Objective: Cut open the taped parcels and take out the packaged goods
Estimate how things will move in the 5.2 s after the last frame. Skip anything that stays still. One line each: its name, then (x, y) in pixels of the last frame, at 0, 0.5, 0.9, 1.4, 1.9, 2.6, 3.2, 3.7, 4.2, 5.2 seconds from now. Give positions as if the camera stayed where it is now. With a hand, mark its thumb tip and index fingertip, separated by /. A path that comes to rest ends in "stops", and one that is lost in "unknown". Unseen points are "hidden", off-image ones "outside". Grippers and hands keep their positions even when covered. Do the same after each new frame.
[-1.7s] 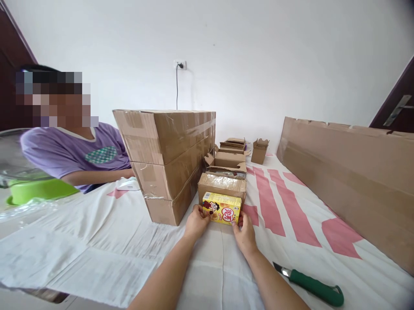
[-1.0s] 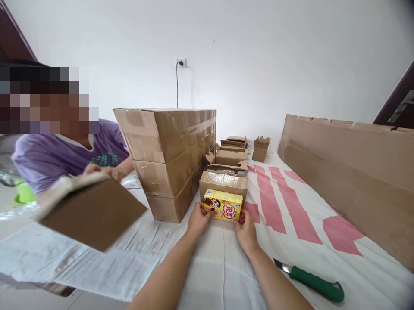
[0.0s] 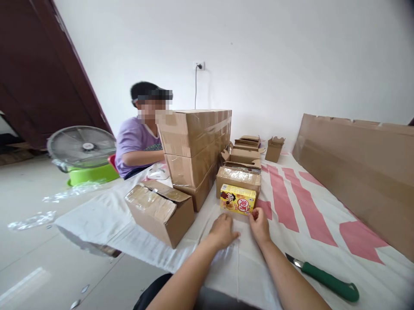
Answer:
taped cardboard parcel with notched flaps: (160, 212) (160, 212) (159, 215) (241, 245) (250, 249) (247, 253) (247, 253) (248, 252) (246, 255) (243, 250)
green utility knife: (325, 279) (325, 279) (325, 279) (325, 279) (325, 279) (277, 218) (264, 229) (359, 264) (334, 278) (334, 279)
left hand: (237, 235)/(234, 224) (236, 242)/(241, 232) (242, 256)/(251, 246) (227, 293)/(235, 287) (220, 227)/(225, 213) (214, 230)/(219, 217) (218, 231)/(223, 221) (218, 232)/(226, 227) (218, 244)/(220, 248) (224, 255)/(224, 252)
right hand: (249, 212)/(253, 213) (212, 219)/(217, 205) (163, 231)/(165, 208) (275, 271)/(260, 227) (311, 253)/(305, 240) (288, 227)/(277, 210) (269, 231)/(264, 232) (353, 258)/(350, 267) (324, 262)/(318, 253) (247, 282)/(245, 299)

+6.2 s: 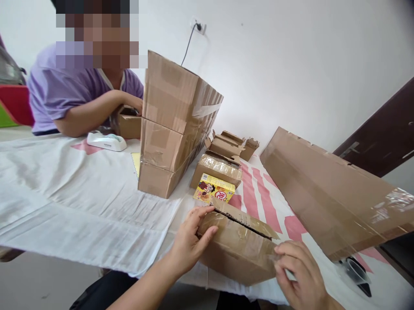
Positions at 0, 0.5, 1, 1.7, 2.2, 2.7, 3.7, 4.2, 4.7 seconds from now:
taped cardboard parcel with notched flaps: (238, 244) (238, 245) (238, 246) (234, 243) (236, 244) (237, 246) (235, 248) (236, 248) (235, 254)
right hand: (282, 263)/(279, 269) (314, 296)/(318, 305) (303, 297)/(311, 304) (259, 270)/(252, 247) (262, 267)/(255, 250) (269, 261)/(258, 245) (261, 224)/(259, 228) (260, 226)/(258, 230) (261, 230)/(259, 231)

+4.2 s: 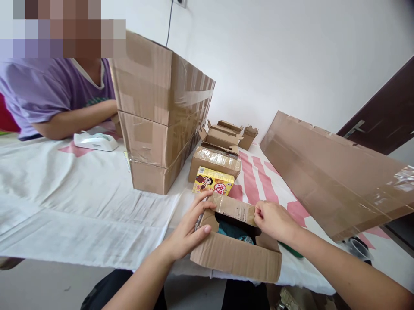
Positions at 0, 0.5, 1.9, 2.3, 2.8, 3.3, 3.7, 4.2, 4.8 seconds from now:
taped cardboard parcel with notched flaps: (236, 239) (236, 246) (238, 253) (241, 256) (246, 257) (247, 258) (247, 256) (245, 257) (246, 265)
left hand: (211, 226)/(217, 209) (211, 228)/(217, 202) (212, 232)/(219, 206) (210, 233)/(221, 208) (217, 237)/(226, 213) (218, 232)/(228, 213) (217, 236)/(226, 213) (218, 238)/(226, 213) (218, 240)/(228, 215)
right hand: (261, 215)/(259, 219) (262, 219)/(260, 221) (266, 230)/(268, 235) (277, 247)/(282, 252) (311, 245)/(315, 254) (309, 275)/(308, 280) (314, 247)/(310, 249) (271, 233)/(270, 236) (278, 248)/(279, 254)

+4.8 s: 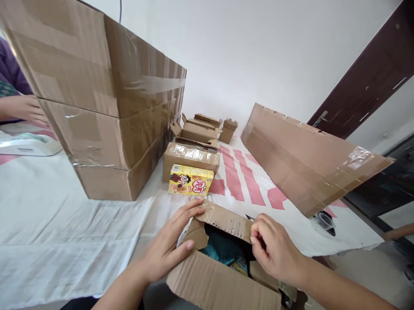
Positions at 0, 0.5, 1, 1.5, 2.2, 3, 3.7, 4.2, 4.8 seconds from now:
taped cardboard parcel with notched flaps: (225, 260) (230, 257) (230, 253) (234, 250) (223, 230) (222, 236) (220, 241) (223, 237) (227, 235)
left hand: (195, 241)/(205, 212) (200, 242)/(208, 212) (198, 239)/(208, 212) (203, 238)/(208, 211) (193, 231)/(198, 205) (184, 241)/(197, 208) (196, 270)/(194, 204) (199, 265)/(195, 203) (197, 267)/(194, 199)
right hand: (257, 236)/(257, 241) (289, 235)/(291, 240) (288, 251)/(290, 253) (288, 240)/(284, 229) (253, 213)/(253, 209) (263, 226)/(263, 227) (228, 269)/(222, 239) (243, 224)/(235, 202) (269, 213)/(270, 214)

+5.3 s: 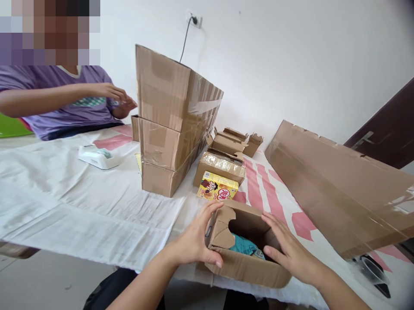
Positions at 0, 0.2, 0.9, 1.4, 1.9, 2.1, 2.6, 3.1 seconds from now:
taped cardboard parcel with notched flaps: (248, 246) (250, 250) (246, 236) (247, 241) (248, 240) (248, 242) (245, 245) (230, 221)
blue snack bag: (246, 247) (246, 247) (246, 247) (246, 247) (225, 241) (226, 241) (245, 232) (293, 174)
left hand: (223, 271)/(224, 203) (221, 275)/(224, 203) (218, 270)/(200, 194) (219, 271)/(221, 204) (214, 288)/(223, 209) (217, 277)/(221, 207) (214, 268)/(214, 204) (212, 234)/(206, 185)
right hand: (265, 250)/(262, 219) (262, 247)/(255, 224) (224, 245)/(212, 216) (222, 241)/(217, 218) (230, 262)/(220, 238) (236, 265)/(217, 238) (238, 231)/(229, 210) (283, 176)/(282, 156)

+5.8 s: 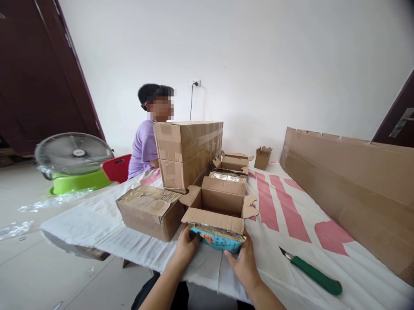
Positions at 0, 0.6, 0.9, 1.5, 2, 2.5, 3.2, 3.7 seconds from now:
taped cardboard parcel with notched flaps: (220, 208) (220, 209) (220, 206) (222, 194) (224, 182) (225, 177) stops
blue snack bag: (217, 239) (214, 237) (215, 236) (216, 220) (219, 203) (219, 193) (220, 195) (217, 208)
left hand: (198, 234)/(199, 227) (198, 234)/(199, 229) (198, 234)/(199, 229) (198, 232)/(195, 221) (199, 234)/(201, 228) (201, 234)/(202, 231) (202, 235)/(204, 231) (211, 261)/(211, 241)
right hand: (229, 248)/(240, 228) (224, 272)/(214, 253) (221, 267)/(212, 251) (231, 234)/(211, 227) (229, 215)/(215, 209) (228, 204)/(216, 197) (223, 213)/(221, 202) (221, 241)/(221, 227)

